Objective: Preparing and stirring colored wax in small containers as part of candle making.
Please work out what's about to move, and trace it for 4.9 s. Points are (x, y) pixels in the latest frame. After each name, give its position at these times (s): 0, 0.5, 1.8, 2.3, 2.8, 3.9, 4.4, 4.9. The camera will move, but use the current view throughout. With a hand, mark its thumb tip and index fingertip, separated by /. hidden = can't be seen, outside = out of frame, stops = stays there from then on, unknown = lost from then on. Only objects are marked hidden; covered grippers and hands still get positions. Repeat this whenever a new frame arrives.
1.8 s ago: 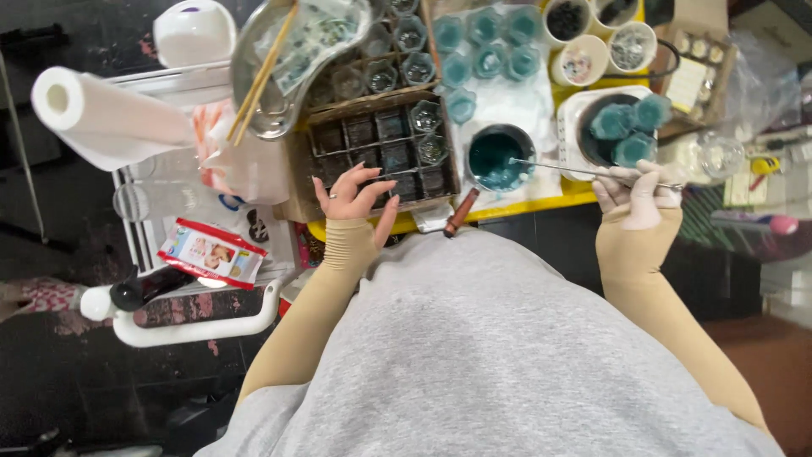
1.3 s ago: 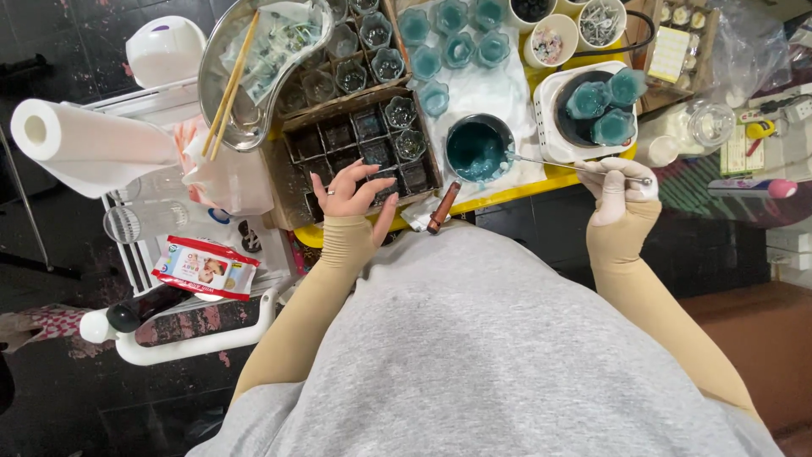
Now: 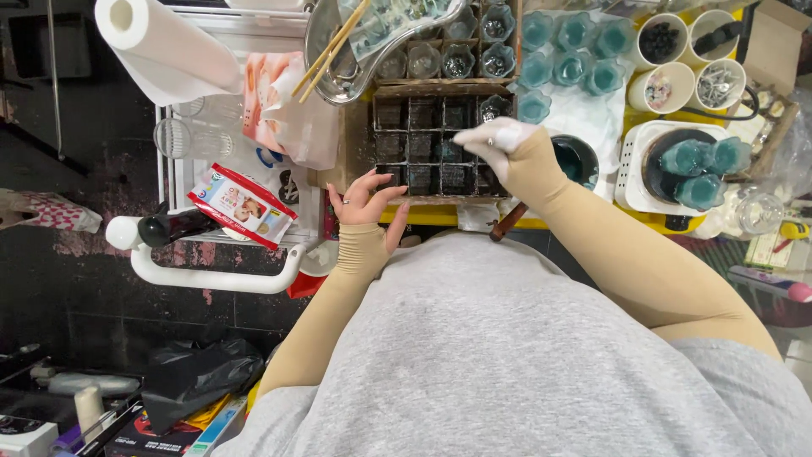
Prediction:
long metal stirring spoon: (471, 141) (464, 155) (485, 132) (483, 141) (487, 129) (669, 200) (689, 191) (518, 136)
left hand: (405, 207)/(402, 192) (405, 204)/(401, 189) (409, 202)/(406, 188) (413, 201)/(410, 186) (412, 201)/(410, 186) (449, 196)/(454, 182) (439, 199)/(442, 185) (419, 210)/(419, 196)
right hand: (468, 147)/(461, 138) (466, 158)/(455, 155) (486, 136)/(480, 132) (482, 146)/(476, 144) (491, 130)/(486, 128) (705, 203)/(704, 199) (749, 191)/(740, 193) (522, 138)/(521, 132)

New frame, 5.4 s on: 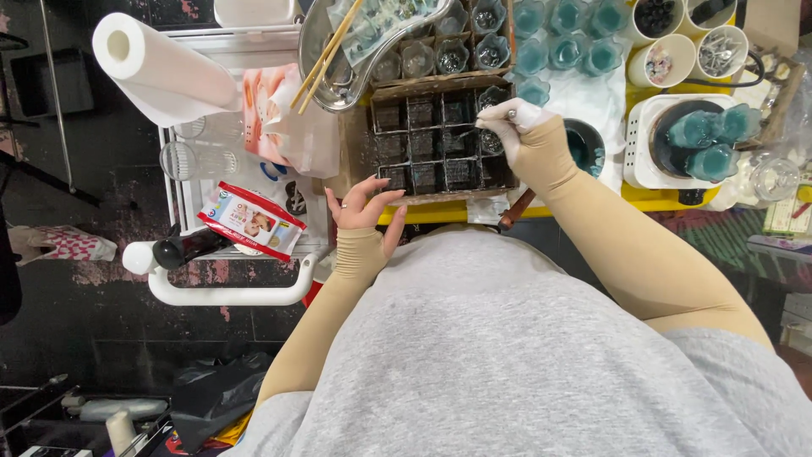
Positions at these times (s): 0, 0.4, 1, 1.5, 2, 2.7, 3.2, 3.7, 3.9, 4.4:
long metal stirring spoon: (483, 126) (487, 124) (475, 124) (471, 126) (481, 125) (506, 124) (588, 125) (645, 214) (646, 217) (679, 223)
left hand: (402, 212)/(400, 198) (407, 206)/(406, 192) (406, 203)/(403, 189) (406, 200)/(405, 187) (408, 201)/(407, 186) (412, 201)/(410, 186) (418, 199)/(420, 186) (453, 191)/(457, 178) (463, 193)/(466, 181) (451, 196)/(456, 183)
right hand: (487, 122)/(486, 118) (487, 122)/(488, 117) (478, 125)/(477, 117) (475, 126)/(474, 121) (482, 124)/(481, 118) (504, 122)/(503, 115) (635, 105)/(629, 109) (686, 231)/(685, 227) (685, 237)/(687, 235) (731, 239)/(732, 242)

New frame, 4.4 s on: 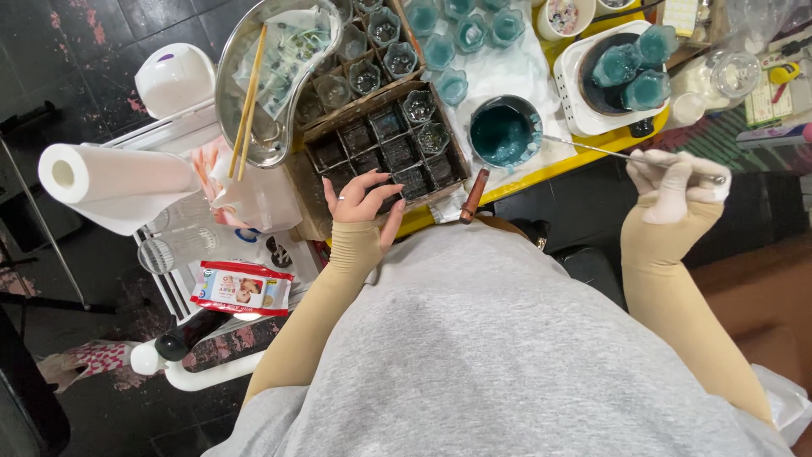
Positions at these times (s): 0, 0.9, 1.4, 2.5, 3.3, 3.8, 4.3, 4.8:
long metal stirring spoon: (628, 157) (424, 136) (426, 136) (407, 164) (400, 158) (415, 149) (421, 136) (401, 150)
left hand: (400, 206)/(400, 193) (362, 229)/(357, 217) (366, 223)/(362, 211) (365, 226)/(361, 215) stops
right hand: (682, 157)/(684, 159) (422, 136)/(423, 134) (423, 134)/(424, 131) (409, 163)/(401, 156) (410, 159)/(394, 157) (411, 154)/(408, 148) (420, 128)/(421, 120) (412, 149)/(401, 149)

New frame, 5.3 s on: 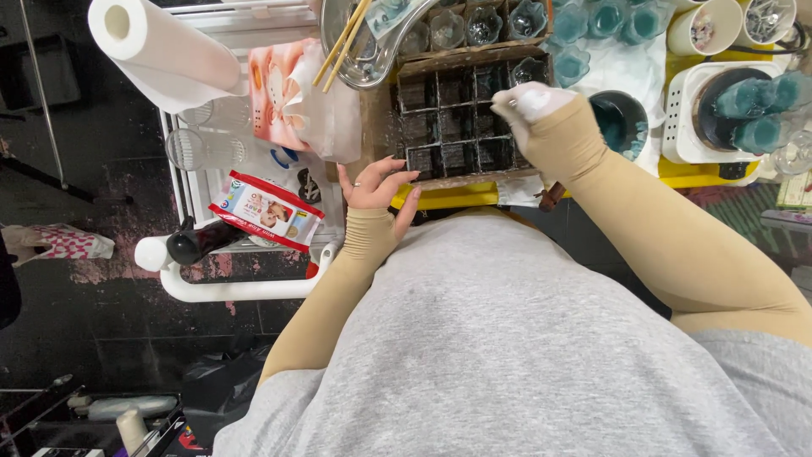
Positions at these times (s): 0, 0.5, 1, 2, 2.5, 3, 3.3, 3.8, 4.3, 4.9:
long metal stirring spoon: (500, 108) (574, 90) (683, 156) (610, 174) (502, 166) (516, 158) (516, 160) (516, 160) (511, 147) (706, 155)
left hand: (416, 194)/(415, 178) (422, 192)/(421, 178) (440, 180)/(441, 165) (446, 183)/(450, 169) (412, 187)/(412, 173) (404, 187)/(404, 173) (404, 187)/(404, 173) (405, 189)/(405, 174) (408, 189)/(408, 176) (437, 178)/(439, 165)
right hand: (492, 110)/(497, 109) (605, 62)/(599, 67) (753, 170)/(748, 173) (633, 172)/(642, 179) (509, 170)/(503, 154) (518, 152)/(519, 150) (520, 152)/(519, 148) (515, 154)/(516, 150) (510, 141)/(518, 141) (770, 171)/(773, 173)

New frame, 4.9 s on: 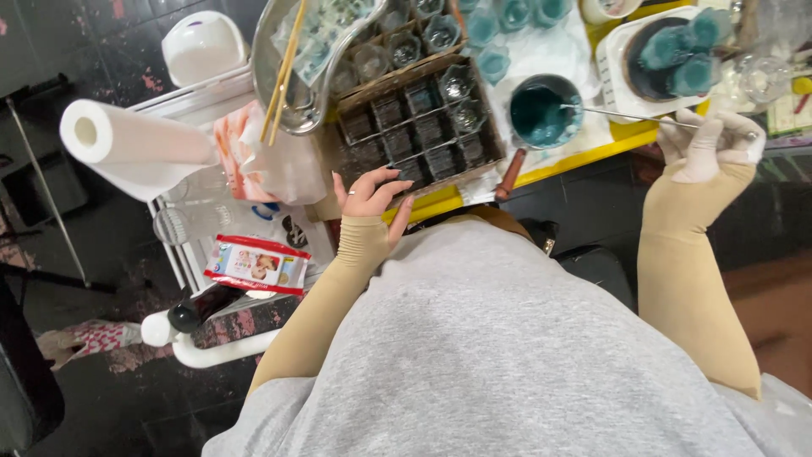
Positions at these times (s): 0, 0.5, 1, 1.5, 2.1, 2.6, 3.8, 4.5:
long metal stirring spoon: (653, 119) (610, 57) (644, 21) (588, 22) (614, 3) (515, 27) (423, 97) (431, 87)
left hand: (409, 202)/(408, 189) (427, 195)/(424, 181) (442, 191)/(437, 179) (450, 189)/(443, 175) (437, 191)/(431, 178) (423, 209)/(416, 197) (398, 223)/(389, 212) (397, 222)/(389, 210)
right hand: (715, 120)/(720, 121) (633, 37)/(650, 32) outside outside outside outside (423, 90)/(420, 87) (433, 79)/(437, 73)

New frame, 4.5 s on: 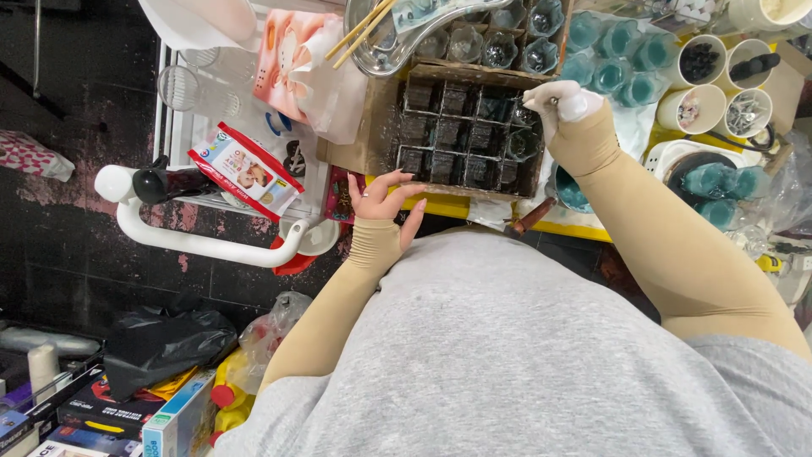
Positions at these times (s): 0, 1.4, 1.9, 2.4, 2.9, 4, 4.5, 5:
long metal stirring spoon: (530, 103) (534, 91) (533, 114) (531, 117) (532, 115) (535, 102) (547, 100) (682, 162)
left hand: (422, 206)/(421, 191) (428, 198)/(429, 184) (429, 197)/(429, 182) (431, 195)/(432, 181) (432, 195)/(432, 181) (433, 194)/(433, 180) (435, 194)/(437, 180) (450, 190)/(452, 177)
right hand: (535, 96)/(545, 93) (564, 72)/(581, 70) (536, 110)/(545, 107) (530, 113)/(540, 111) (535, 111)/(544, 109) (545, 97)/(556, 97) (568, 87)/(584, 87) (739, 171)/(746, 180)

